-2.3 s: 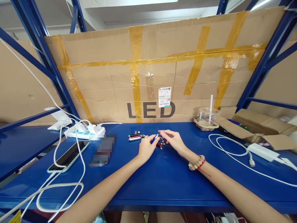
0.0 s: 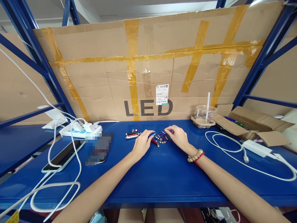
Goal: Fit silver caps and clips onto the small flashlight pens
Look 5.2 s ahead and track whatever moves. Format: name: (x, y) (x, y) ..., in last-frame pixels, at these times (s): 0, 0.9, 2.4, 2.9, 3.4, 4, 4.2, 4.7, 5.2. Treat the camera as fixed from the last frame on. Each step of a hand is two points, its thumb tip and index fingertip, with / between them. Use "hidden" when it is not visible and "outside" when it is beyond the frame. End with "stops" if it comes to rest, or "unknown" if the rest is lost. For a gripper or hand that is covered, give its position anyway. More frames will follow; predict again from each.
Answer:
blue flashlight pen: (151, 134) (154, 139) (151, 144) stops
silver flashlight pen: (132, 137) (132, 137) (132, 137) hidden hidden (146, 140) (148, 140) (148, 135) hidden
silver carabiner clip: (141, 135) (141, 135) (141, 135) (141, 135) (144, 136) (150, 132) (151, 133) (153, 134) (153, 135)
left hand: (153, 135)/(155, 132) (155, 138)/(157, 138) (155, 142)/(157, 138) (140, 135)/(139, 133) (141, 134)/(139, 134) (148, 130)/(148, 131) (152, 132)/(153, 133) (153, 133)/(154, 133) (152, 133)/(152, 139)
right hand: (166, 130)/(165, 131) (160, 133)/(161, 138) (161, 131)/(159, 140) (161, 131)/(160, 140) (160, 132)/(159, 140) (156, 135)/(153, 130) (156, 136)/(151, 132) (157, 133)/(153, 133) (155, 137)/(151, 133)

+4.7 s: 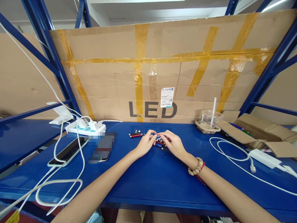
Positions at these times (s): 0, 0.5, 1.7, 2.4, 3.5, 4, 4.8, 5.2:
silver flashlight pen: (152, 137) hidden hidden hidden (156, 138) (159, 139) (152, 135) (156, 139)
silver carabiner clip: (157, 136) (158, 137) hidden hidden (162, 132) (169, 127) hidden hidden
left hand: (157, 135)/(157, 135) (155, 135)/(155, 141) (156, 135)/(150, 145) (157, 135)/(149, 144) (162, 135)/(163, 137) (163, 137)/(162, 141) (156, 133)/(157, 133) (159, 137)/(162, 137)
right hand: (161, 135)/(157, 135) (159, 139)/(155, 135) (157, 143)/(152, 142) (157, 143)/(157, 146) (164, 133)/(158, 131) (170, 129)/(166, 126) (168, 132)/(167, 131) (161, 135)/(159, 135)

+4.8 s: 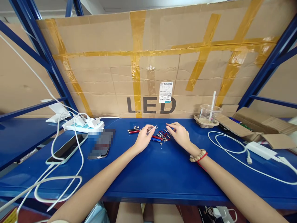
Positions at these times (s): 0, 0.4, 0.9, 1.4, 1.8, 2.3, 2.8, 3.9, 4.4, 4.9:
silver flashlight pen: (150, 130) (155, 134) (156, 135) (159, 138) (157, 140) (153, 138) (153, 141) stops
red flashlight pen: (134, 132) (134, 132) (134, 132) (134, 132) (134, 132) (134, 132) hidden (145, 128) (158, 134) (166, 133)
left hand: (155, 128)/(155, 129) (158, 133)/(161, 133) (159, 133)/(162, 136) (162, 139)/(164, 138) (161, 141)/(162, 140) (159, 142)/(158, 140) (151, 132)/(149, 132) (149, 130)/(149, 129) (159, 132)/(161, 132) (152, 129)/(152, 126)
right hand: (167, 127)/(165, 126) (160, 130)/(157, 130) (161, 130)/(159, 131) (165, 127)/(163, 127) (163, 128)/(161, 129) (166, 128)/(163, 128) (169, 131)/(168, 133) (167, 132)/(166, 134) (156, 137)/(157, 136) (169, 130)/(164, 130)

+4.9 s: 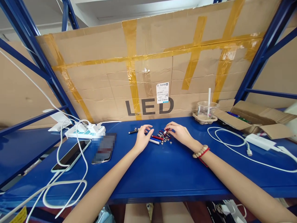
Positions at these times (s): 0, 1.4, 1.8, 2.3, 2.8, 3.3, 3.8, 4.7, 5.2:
red flashlight pen: (166, 132) (149, 138) (149, 146) (146, 144) stops
black flashlight pen: (133, 132) (133, 132) (133, 132) (137, 133) (145, 128) hidden hidden hidden hidden
left hand: (153, 130)/(153, 127) (152, 137)/(152, 136) (150, 145)/(150, 143) (138, 133)/(137, 131) (146, 129)/(148, 128) (153, 130)/(154, 125) (139, 129)/(140, 126) (136, 130)/(140, 128) (143, 127)/(142, 129)
right hand: (169, 130)/(164, 130) (157, 136)/(154, 134) (159, 135)/(155, 136) (158, 135)/(155, 137) (158, 136)/(155, 135) (161, 131)/(159, 130) (171, 129)/(163, 128) (163, 129)/(162, 128) (160, 133)/(158, 130)

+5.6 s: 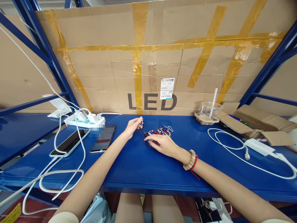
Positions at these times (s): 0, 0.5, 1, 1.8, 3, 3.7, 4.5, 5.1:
black flashlight pen: (141, 125) (146, 124) (152, 126) stops
left hand: (144, 117)/(144, 121) (147, 116)/(147, 120) (154, 121)/(155, 125) (156, 125)/(156, 124) (158, 125)/(159, 125) (156, 125)/(156, 127) (158, 124)/(158, 129) (156, 123)/(155, 130)
right hand: (150, 142)/(145, 140) (148, 143)/(144, 138) (155, 130)/(153, 125) (157, 129)/(154, 125) (164, 123)/(160, 121) (164, 123)/(160, 121) (162, 124)/(159, 122) (160, 126)/(157, 123)

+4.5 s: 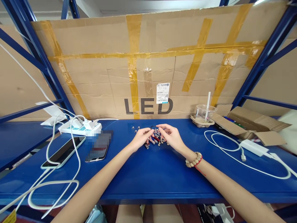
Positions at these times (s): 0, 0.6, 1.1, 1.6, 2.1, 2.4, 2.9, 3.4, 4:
left hand: (155, 129)/(156, 134) (153, 128)/(152, 134) (153, 132)/(154, 139) (155, 131)/(155, 138) (152, 129)/(151, 137) (153, 131)/(151, 139) (154, 131)/(153, 138) (157, 132)/(158, 134) (161, 133)/(159, 140)
right hand: (159, 128)/(156, 127) (157, 131)/(154, 128) (154, 139)/(151, 132) (155, 137)/(153, 138) (156, 136)/(151, 131) (155, 138)/(153, 138) (156, 137)/(154, 137) (159, 132)/(155, 131) (160, 132)/(154, 129)

